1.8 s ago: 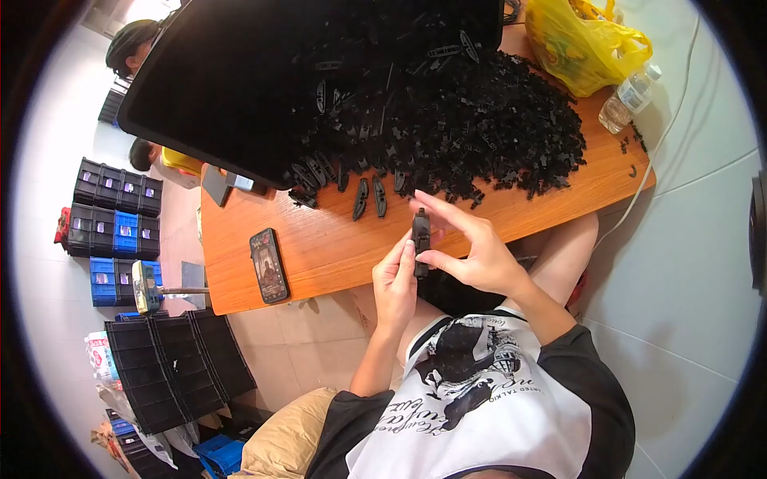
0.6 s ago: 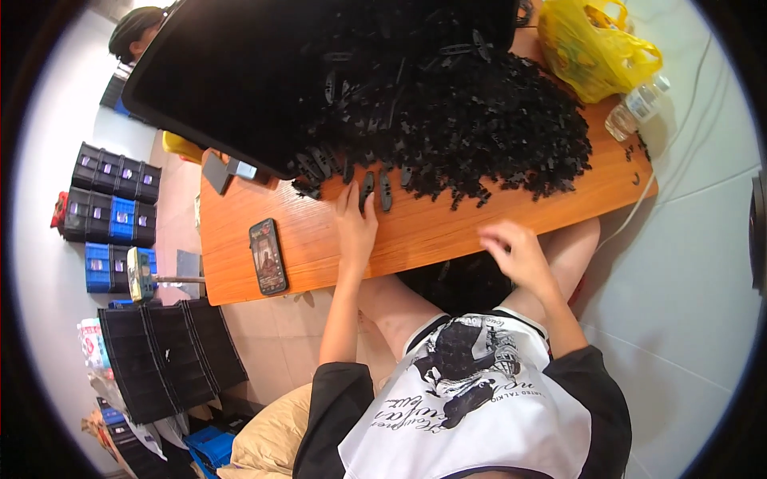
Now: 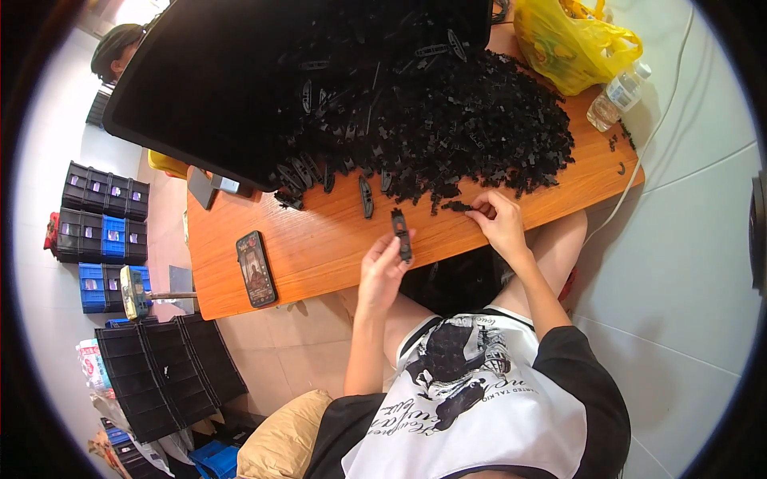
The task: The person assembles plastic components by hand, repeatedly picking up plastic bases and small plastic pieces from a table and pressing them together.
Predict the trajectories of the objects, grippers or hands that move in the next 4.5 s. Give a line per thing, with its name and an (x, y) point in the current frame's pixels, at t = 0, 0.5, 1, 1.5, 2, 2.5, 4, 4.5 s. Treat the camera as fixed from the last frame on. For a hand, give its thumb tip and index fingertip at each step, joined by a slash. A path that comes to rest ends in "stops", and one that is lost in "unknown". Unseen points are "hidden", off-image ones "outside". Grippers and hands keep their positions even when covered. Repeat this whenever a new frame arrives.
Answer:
small black plastic clip: (460, 207) (459, 208) (423, 233) (420, 237) hidden hidden hidden hidden
left hand: (393, 242)/(399, 232) (411, 243)/(414, 227) (416, 246)/(407, 225) (412, 247)/(400, 226) (411, 244)/(405, 222) (401, 234)/(390, 211) (396, 236)/(393, 216) (394, 232)/(396, 219)
right hand: (468, 213)/(478, 206) (471, 209)/(472, 202) (434, 242)/(432, 232) (431, 245)/(430, 235) (427, 253)/(423, 245) (426, 232)/(424, 225) (420, 253)/(415, 236) (410, 242)/(408, 210)

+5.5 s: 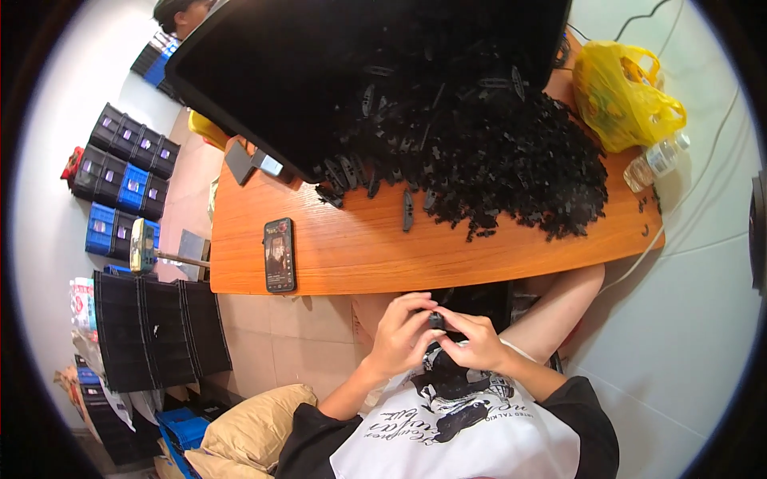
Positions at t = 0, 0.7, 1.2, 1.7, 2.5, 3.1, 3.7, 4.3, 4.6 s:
black oval plastic base: (407, 210) (407, 210) (396, 233) (420, 251) (441, 264) stops
small black plastic clip: hidden hidden (480, 237) (481, 280) (453, 266) (449, 260) hidden hidden hidden
left hand: (435, 332)/(432, 314) (405, 211)/(391, 199) (390, 237)/(385, 226) (412, 254)/(413, 244) (434, 273)/(431, 265) stops
right hand: (440, 338)/(435, 306) (471, 297)/(470, 286) (484, 244)/(490, 232) (488, 289)/(489, 273) (458, 280)/(461, 259) (454, 279)/(457, 261) stops

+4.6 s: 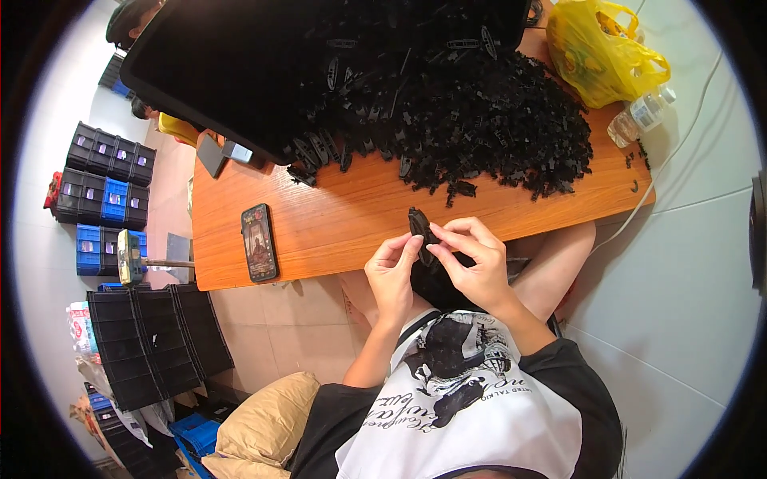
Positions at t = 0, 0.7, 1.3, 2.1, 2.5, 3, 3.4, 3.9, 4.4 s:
black oval plastic base: (422, 236) (427, 245) (430, 252) hidden hidden hidden hidden hidden hidden
black oval plastic base: hidden hidden hidden (330, 167) (343, 193) (343, 221) (359, 218) (414, 236) (392, 236)
small black plastic clip: hidden hidden hidden hidden hidden hidden (469, 189) (449, 205) (408, 225)
left hand: (415, 240)/(412, 231) (420, 247)/(422, 241) (422, 253)/(425, 249) (340, 164)/(315, 154) (371, 198)/(347, 179) (349, 226)/(331, 215) (356, 230)/(347, 219) (411, 242)/(400, 232) (394, 241)/(378, 216)
right hand: (435, 248)/(433, 225) (430, 255)/(431, 207) (433, 251)/(427, 222) (456, 279)/(444, 251) (456, 237)/(451, 217) (465, 196)/(468, 180) (475, 192)/(476, 182) (456, 212)/(455, 199) (420, 236)/(419, 224)

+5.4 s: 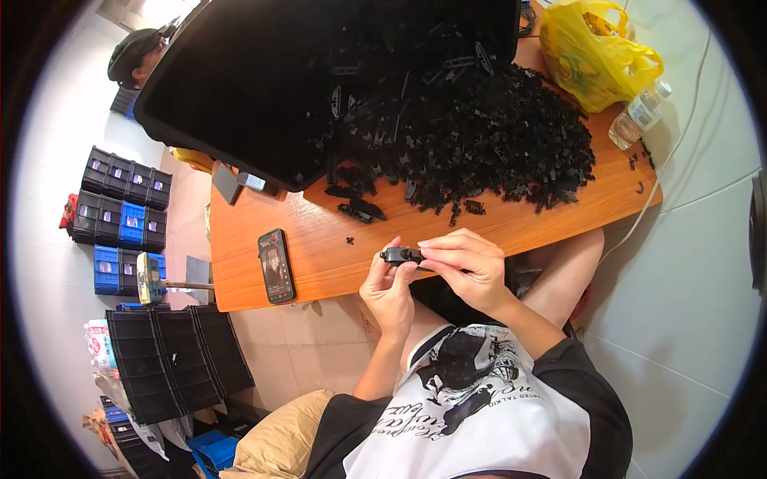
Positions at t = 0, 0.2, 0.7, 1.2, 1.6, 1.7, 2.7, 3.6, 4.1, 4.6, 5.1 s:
black oval plastic base: (403, 255) (399, 254) (409, 253) (424, 273) hidden hidden hidden hidden hidden hidden hidden
black oval plastic base: (355, 213) (355, 213) (355, 213) (355, 213) (355, 213) (355, 213) (367, 234) (414, 267) (419, 243) (405, 251) (403, 253)
small black plastic clip: hidden hidden hidden hidden hidden hidden (487, 199) (432, 260) (432, 239) (419, 245) hidden
left hand: (408, 261)/(395, 240) (405, 259)/(392, 239) (408, 264)/(393, 233) (418, 278)/(407, 254) (361, 237)/(345, 219) (349, 231)/(337, 216) (368, 242)/(358, 232) (421, 271)/(416, 249) (420, 264)/(407, 255) (406, 260)/(395, 230) (405, 266)/(399, 235)
right hand: (427, 263)/(426, 252) (425, 265)/(422, 254) (419, 271)/(415, 241) (428, 285)/(424, 263) (468, 299)/(464, 283) (475, 273)/(473, 261) (491, 208)/(490, 194) (444, 269)/(437, 259) (441, 245)/(439, 234) (428, 255)/(427, 244) (421, 266)/(427, 244)

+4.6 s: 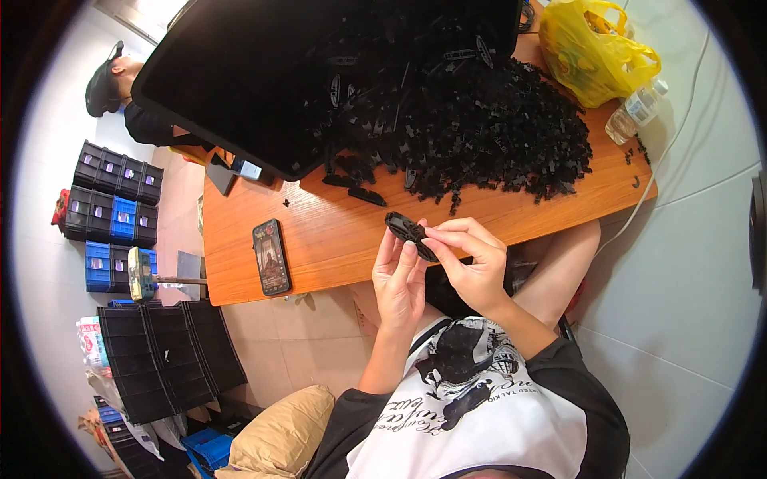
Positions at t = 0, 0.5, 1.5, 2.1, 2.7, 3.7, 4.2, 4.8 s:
black oval plastic base: (410, 236) (408, 239) (419, 254) (428, 290) (439, 300) (432, 249) (448, 266) hidden
black oval plastic base: (367, 196) (367, 196) (367, 196) (367, 196) (367, 196) (367, 196) (367, 196) (388, 223)
left hand: (408, 248)/(396, 218) (407, 254)/(401, 223) (424, 265)/(416, 244) (427, 296)/(419, 274) (444, 310)/(443, 285) (427, 272)/(417, 247) (413, 269)/(407, 245) (387, 235)/(380, 218)
right hand: (431, 242)/(431, 230) (424, 254)/(430, 231) (428, 269)/(423, 244) (434, 302)/(432, 282) (440, 314)/(438, 293) (435, 252)/(427, 233) (448, 283)/(444, 262) (474, 219)/(468, 210)

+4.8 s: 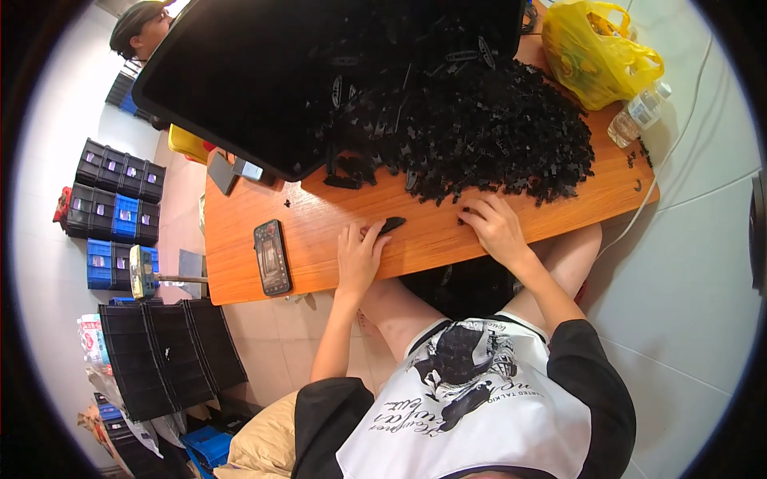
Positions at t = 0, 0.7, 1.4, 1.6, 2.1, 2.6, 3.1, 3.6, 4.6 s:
black oval plastic base: (387, 226) (393, 230) (410, 258) (405, 260) (403, 262) (426, 244) (415, 267) (429, 295) hidden
small black plastic clip: (464, 216) (431, 218) (411, 237) (411, 245) hidden hidden hidden hidden hidden
left hand: (386, 238)/(380, 221) (381, 234)/(395, 215) (394, 244)/(417, 246) (393, 242)/(415, 252) (397, 243)/(416, 257) (407, 251)/(412, 239) (421, 275)/(414, 261) (436, 302)/(430, 286) (359, 202)/(350, 191)
right hand: (474, 222)/(467, 213) (446, 229)/(445, 217) (433, 237)/(425, 229) (431, 246)/(420, 240) (435, 261)/(423, 249) (435, 256)/(428, 232) (435, 269)/(426, 251) (454, 298)/(443, 282) (489, 161)/(481, 143)

